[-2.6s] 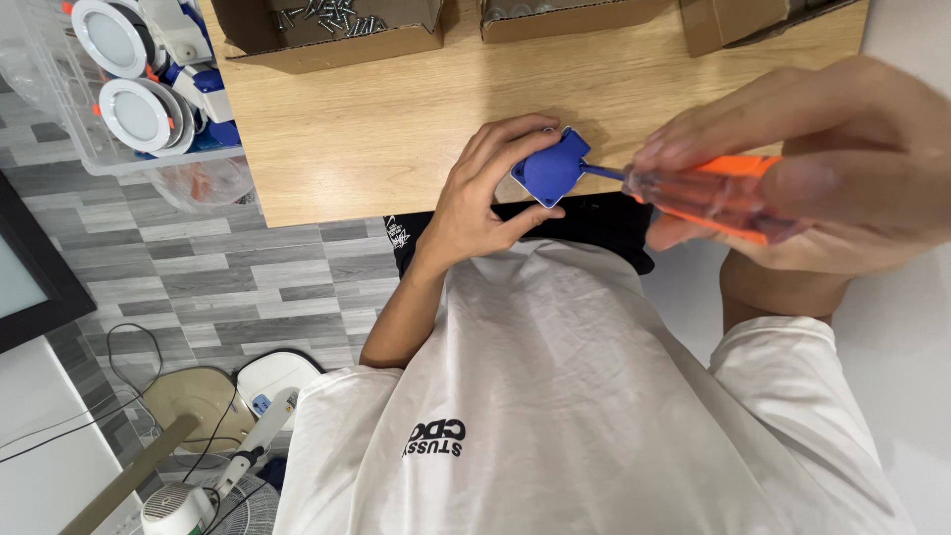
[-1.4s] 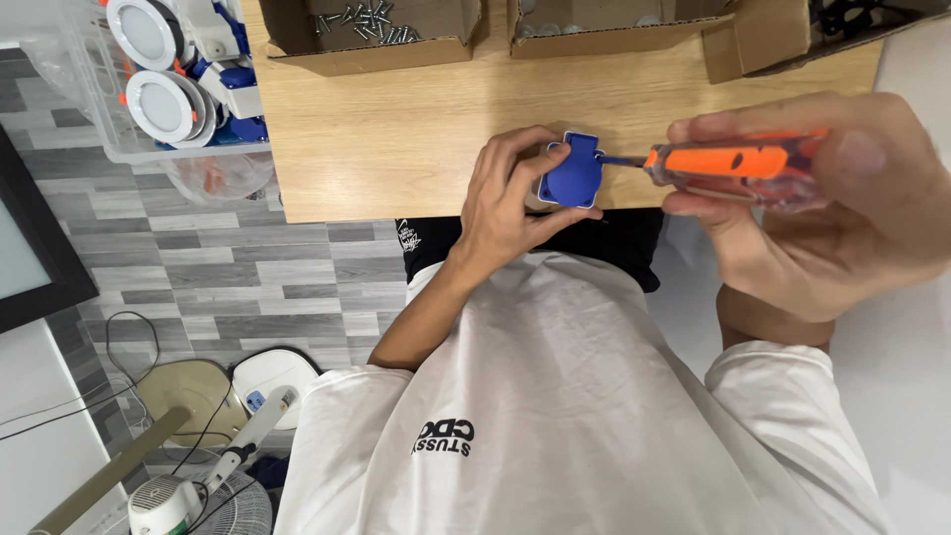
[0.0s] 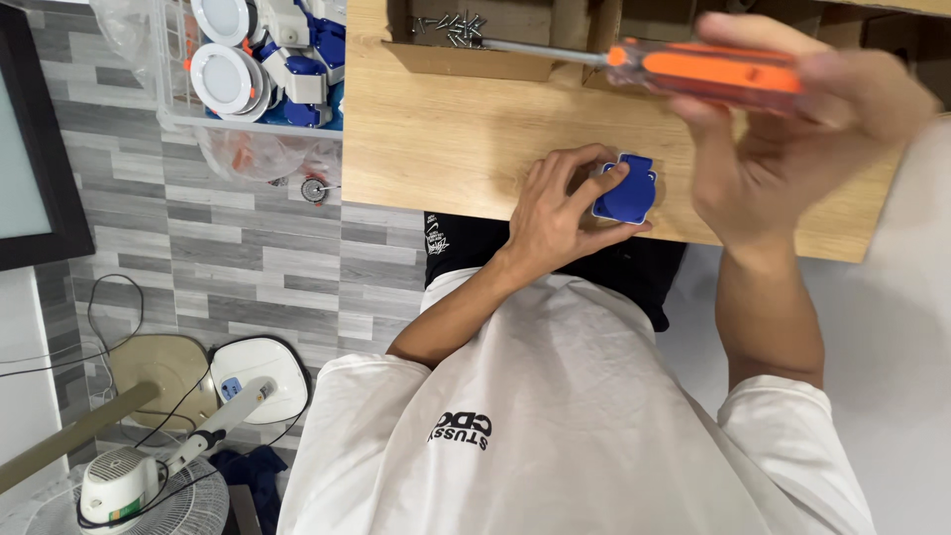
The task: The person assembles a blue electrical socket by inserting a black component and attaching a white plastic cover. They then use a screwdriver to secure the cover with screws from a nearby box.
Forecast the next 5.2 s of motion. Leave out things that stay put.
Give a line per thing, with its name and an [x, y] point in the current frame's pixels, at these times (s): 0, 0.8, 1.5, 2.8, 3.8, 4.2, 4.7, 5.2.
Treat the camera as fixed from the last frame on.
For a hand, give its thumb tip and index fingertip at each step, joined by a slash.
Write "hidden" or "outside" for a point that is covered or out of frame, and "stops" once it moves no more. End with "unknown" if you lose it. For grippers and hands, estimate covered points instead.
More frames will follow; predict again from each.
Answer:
orange-handled screwdriver: [661, 68] [649, 35] [795, 143] [766, 191] [763, 198] [827, 193] [889, 244] [846, 238]
small silver screw: hidden [471, 19] [532, 71] [530, 155] [539, 167] [579, 208] [639, 219] [664, 219]
left hand: [647, 224]/[625, 168] [648, 223]/[626, 167] [544, 163]/[518, 114] [521, 161]/[528, 147] [532, 172]/[540, 159] [580, 216]/[585, 207] [660, 243]/[661, 206] [649, 228]/[666, 182]
right hand: [688, 76]/[816, 62] [672, 47]/[775, 32] [836, 169]/outside [812, 207]/[896, 196] [815, 218]/[878, 179] [905, 198]/[950, 167] outside [940, 273]/[883, 223]

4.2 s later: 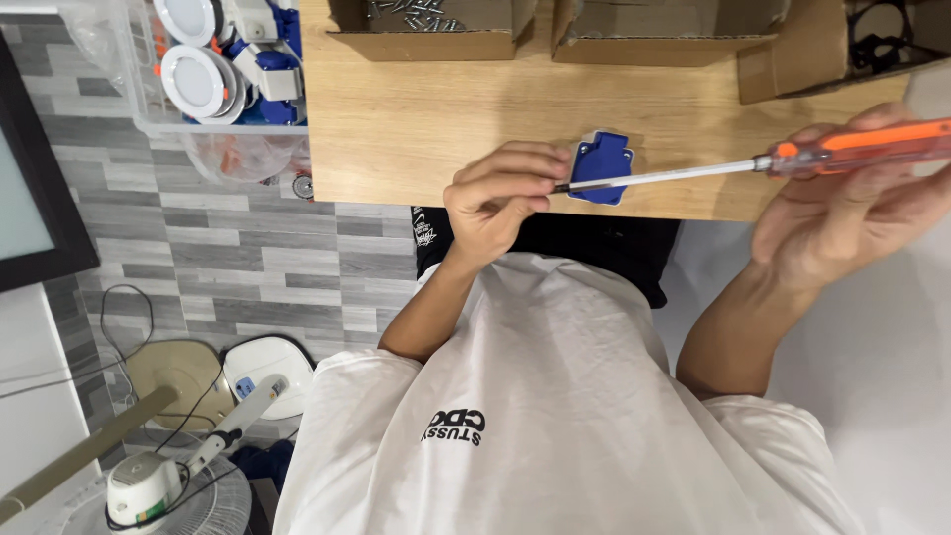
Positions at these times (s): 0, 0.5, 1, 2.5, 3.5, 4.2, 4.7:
orange-handled screwdriver: [817, 155] [883, 207] [829, 206] [769, 244] [759, 254] [757, 249] [752, 259]
small silver screw: [551, 190] [617, 197] [635, 198] [621, 200] [616, 201] [626, 197] [619, 201]
left hand: [549, 200]/[554, 190] [639, 222]/[637, 183] [628, 206]/[642, 156] stops
right hand: [902, 154]/[950, 117] outside [930, 241]/[871, 187] [715, 299]/[827, 257] [817, 253]/[738, 215] [758, 312]/[752, 227] [849, 289]/[741, 226]

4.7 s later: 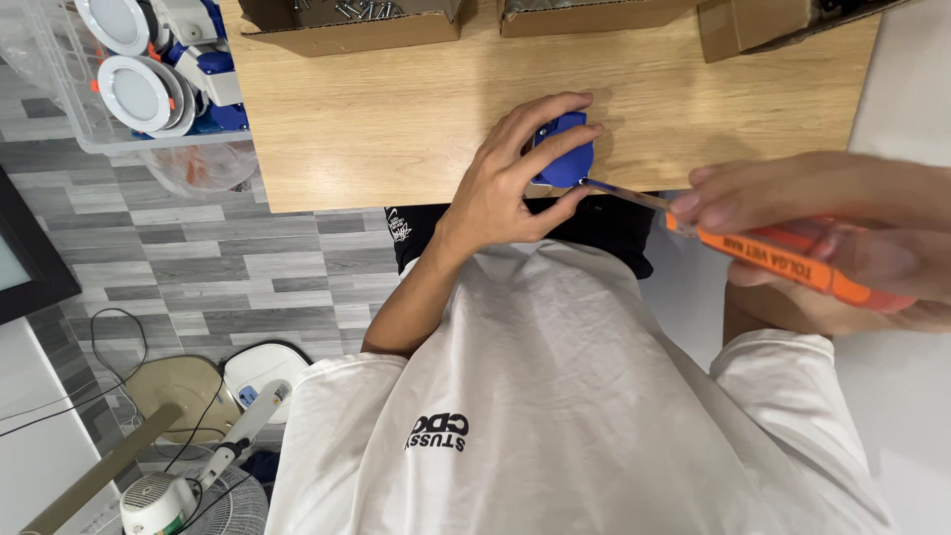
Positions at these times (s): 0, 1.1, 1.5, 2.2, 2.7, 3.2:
orange-handled screwdriver: [724, 230] [725, 219] [718, 225] [708, 208] [715, 210] [712, 201]
right hand: [823, 257]/[712, 195] [821, 240]/[702, 181] [677, 281]/[713, 212] [702, 273]/[690, 186] [702, 291]/[733, 171] [677, 254]/[716, 169]

